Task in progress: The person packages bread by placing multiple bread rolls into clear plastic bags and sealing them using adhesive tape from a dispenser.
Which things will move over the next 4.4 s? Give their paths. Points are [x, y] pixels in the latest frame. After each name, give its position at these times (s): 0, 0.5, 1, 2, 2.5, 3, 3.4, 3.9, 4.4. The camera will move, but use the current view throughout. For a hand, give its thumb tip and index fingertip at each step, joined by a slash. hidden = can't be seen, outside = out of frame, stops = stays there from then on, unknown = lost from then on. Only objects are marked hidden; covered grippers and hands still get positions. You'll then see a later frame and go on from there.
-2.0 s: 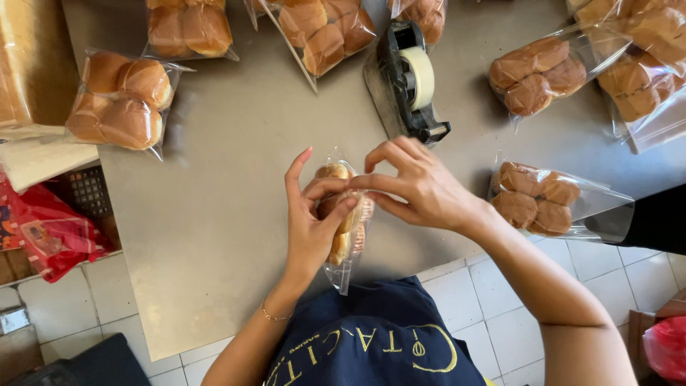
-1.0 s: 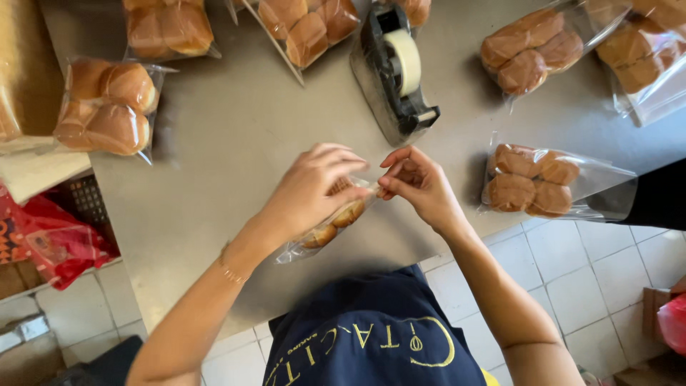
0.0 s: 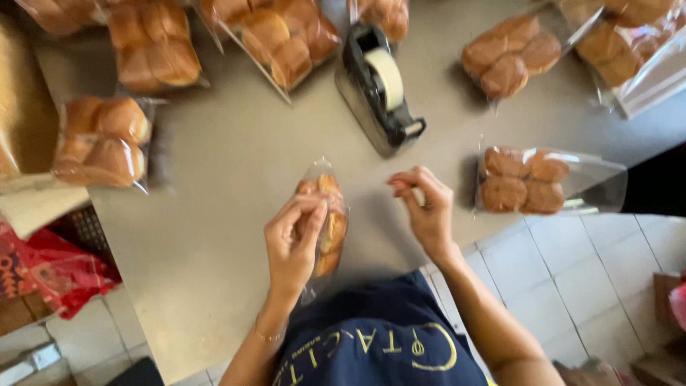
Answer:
clear bag of small golden rolls: [324, 225] [332, 228] [324, 218] [324, 228] [322, 223] [325, 224] [318, 222] [292, 196] outside
left hand: [325, 210]/[335, 219] [328, 213]/[338, 225] [343, 240]/[333, 228] [340, 229]/[324, 218] [349, 221]/[297, 181] [346, 206]/[290, 153] [347, 182]/[348, 175] [254, 176]/[256, 190] [264, 226]/[255, 209]
right hand: [397, 186]/[394, 190] [343, 214]/[344, 195] [347, 219]/[348, 218] [342, 222]/[343, 182] [357, 185]/[346, 180] [349, 193]/[342, 187] [400, 163]/[386, 151] [305, 248]/[303, 178] outside

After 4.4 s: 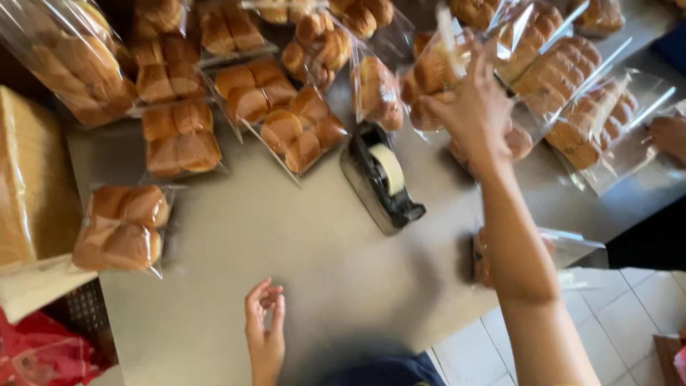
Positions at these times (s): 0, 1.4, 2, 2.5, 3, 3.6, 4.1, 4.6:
clear bag of small golden rolls: [437, 77] [412, 72] stops
clear bag of ridged golden rolls: hidden [68, 93] [308, 316] [308, 322] [309, 330] [295, 298] [320, 308] [297, 312]
black tape dispenser: [382, 178] [382, 178] [382, 178] [382, 178] [382, 178] [401, 219] [420, 179] [420, 179]
open clear bag of four brown rolls: [495, 257] [495, 257] [495, 257] [496, 225] [423, 119] stops
sealed clear bag of four large buns: [123, 227] [120, 210] [89, 185] stops
left hand: [277, 305]/[268, 287] [155, 225]/[104, 219] [279, 337]/[264, 281] [295, 352]/[242, 297] [293, 368]/[245, 307] [248, 276]/[259, 270] [255, 264]/[262, 266] [256, 284]/[263, 275]
right hand: [419, 104]/[476, 49] [126, 60]/[149, 60] [390, 279]/[392, 256] [504, 234]/[541, 248] [398, 246]/[441, 212] [393, 273]/[422, 263] [357, 288]/[348, 264] [350, 297]/[344, 291]

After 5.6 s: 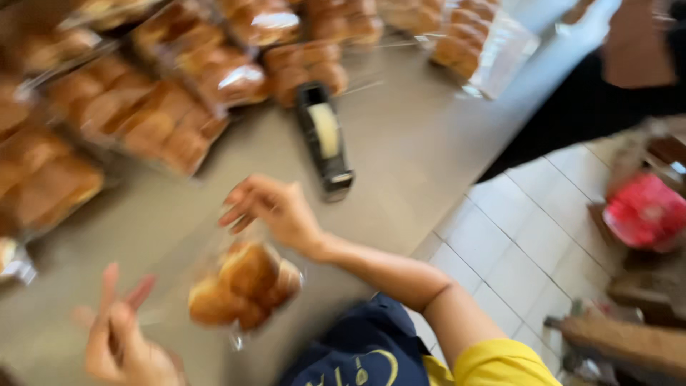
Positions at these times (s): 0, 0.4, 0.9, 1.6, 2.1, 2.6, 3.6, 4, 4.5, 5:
clear bag of ridged golden rolls: [242, 284] [233, 305] [135, 206] [171, 227] [174, 226] [177, 226] stops
left hand: [120, 318]/[118, 297] [142, 324]/[169, 322] [138, 282]/[147, 286] [203, 309]/[206, 300] [202, 300]/[196, 315] [200, 303]/[191, 311] [207, 297]/[196, 308] [213, 305]/[208, 297] [201, 295]/[192, 304] [200, 295]/[199, 294]
right hand: [243, 206]/[232, 217] [249, 217]/[244, 223] [212, 199]/[213, 210] [268, 259]/[260, 250] [253, 244]/[267, 241] [259, 243]/[270, 234] [255, 243]/[266, 239] [259, 254]/[258, 253] [249, 241]/[261, 236] [253, 238]/[259, 238]

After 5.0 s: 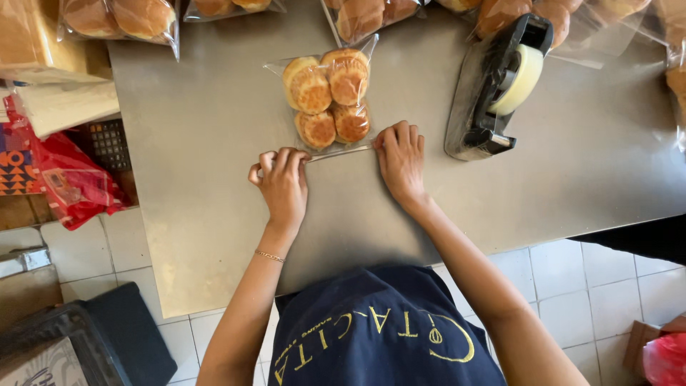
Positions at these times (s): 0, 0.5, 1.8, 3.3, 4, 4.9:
clear bag of ridged golden rolls: [327, 99] [327, 100] [331, 124] [343, 177] [348, 179] [372, 181]
left hand: [304, 171]/[306, 169] [304, 175]/[307, 166] [294, 158]/[289, 146] [317, 188]/[310, 187] [351, 208]/[341, 203] [371, 190]/[362, 193]
right hand: [376, 151]/[384, 154] [377, 155]/[375, 154] [382, 142]/[383, 131] [377, 172]/[386, 172] [365, 200]/[378, 199] [456, 155]/[517, 153]

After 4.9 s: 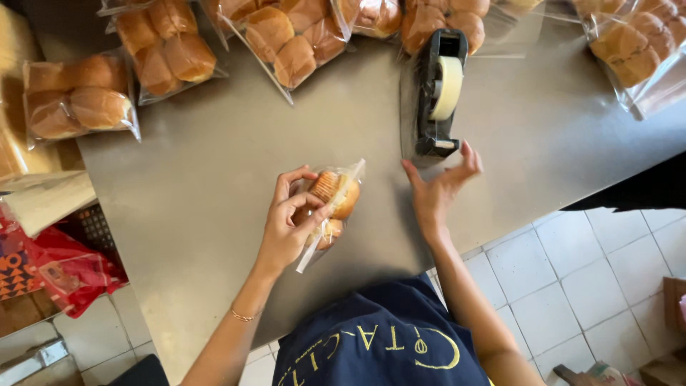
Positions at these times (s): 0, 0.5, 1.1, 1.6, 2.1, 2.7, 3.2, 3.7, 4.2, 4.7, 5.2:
clear bag of ridged golden rolls: [331, 207] [334, 200] [346, 204] [341, 203] [342, 204] [339, 203] [321, 195] [326, 191] [330, 193] [330, 193] [324, 192]
left hand: [331, 216]/[325, 220] [337, 209]/[333, 214] [351, 213]/[345, 220] [358, 214]/[352, 221] [354, 213]/[346, 222] [350, 214]/[337, 211] [327, 223]/[312, 223] [310, 234]/[297, 230] [301, 224]/[297, 233] [300, 228]/[288, 235] [296, 232]/[281, 241]
right hand: [411, 162]/[464, 150] [464, 128]/[463, 131] [406, 192]/[404, 173] [339, 193]/[373, 153] [387, 225]/[369, 200] [355, 209]/[359, 192] [336, 219]/[345, 206] [324, 223]/[337, 214] [357, 208]/[366, 193] [390, 193]/[393, 212] [397, 180]/[404, 187]

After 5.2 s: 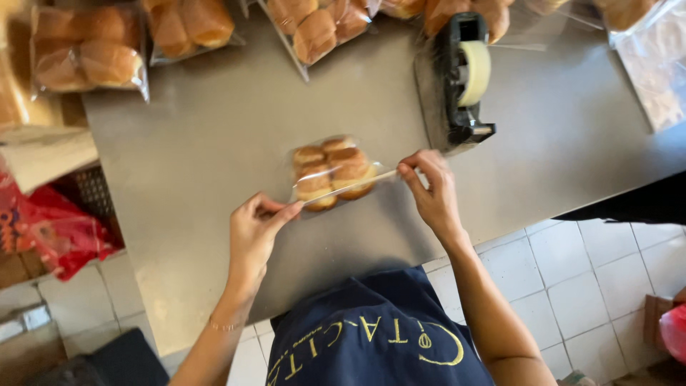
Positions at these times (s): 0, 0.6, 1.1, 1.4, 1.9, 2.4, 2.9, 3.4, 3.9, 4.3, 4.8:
clear bag of ridged golden rolls: [333, 174] [326, 171] [345, 170] [349, 171] [347, 170] [329, 174] [293, 191] [319, 201] [328, 210] [331, 206] [343, 201]
black tape dispenser: [456, 84] [456, 84] [456, 84] [456, 84] [456, 84] [456, 84] [456, 84] [456, 84] [459, 96] stops
left hand: [301, 212]/[285, 220] [296, 208]/[271, 217] [336, 214]/[304, 217] [343, 221]/[311, 224] [340, 219]/[307, 219] [309, 213]/[277, 214] [294, 187]/[243, 164] [335, 205]/[331, 205] [315, 203]/[317, 214] [329, 201]/[328, 208] [360, 198]/[352, 206]
right hand: [408, 167]/[413, 176] [483, 149]/[486, 159] [368, 209]/[368, 211] [348, 207]/[361, 214] [370, 216]/[354, 206] [397, 182]/[392, 170] [339, 229]/[343, 205] [361, 189]/[375, 162] [452, 148]/[472, 145] [477, 161]/[477, 168] [395, 204]/[395, 181]

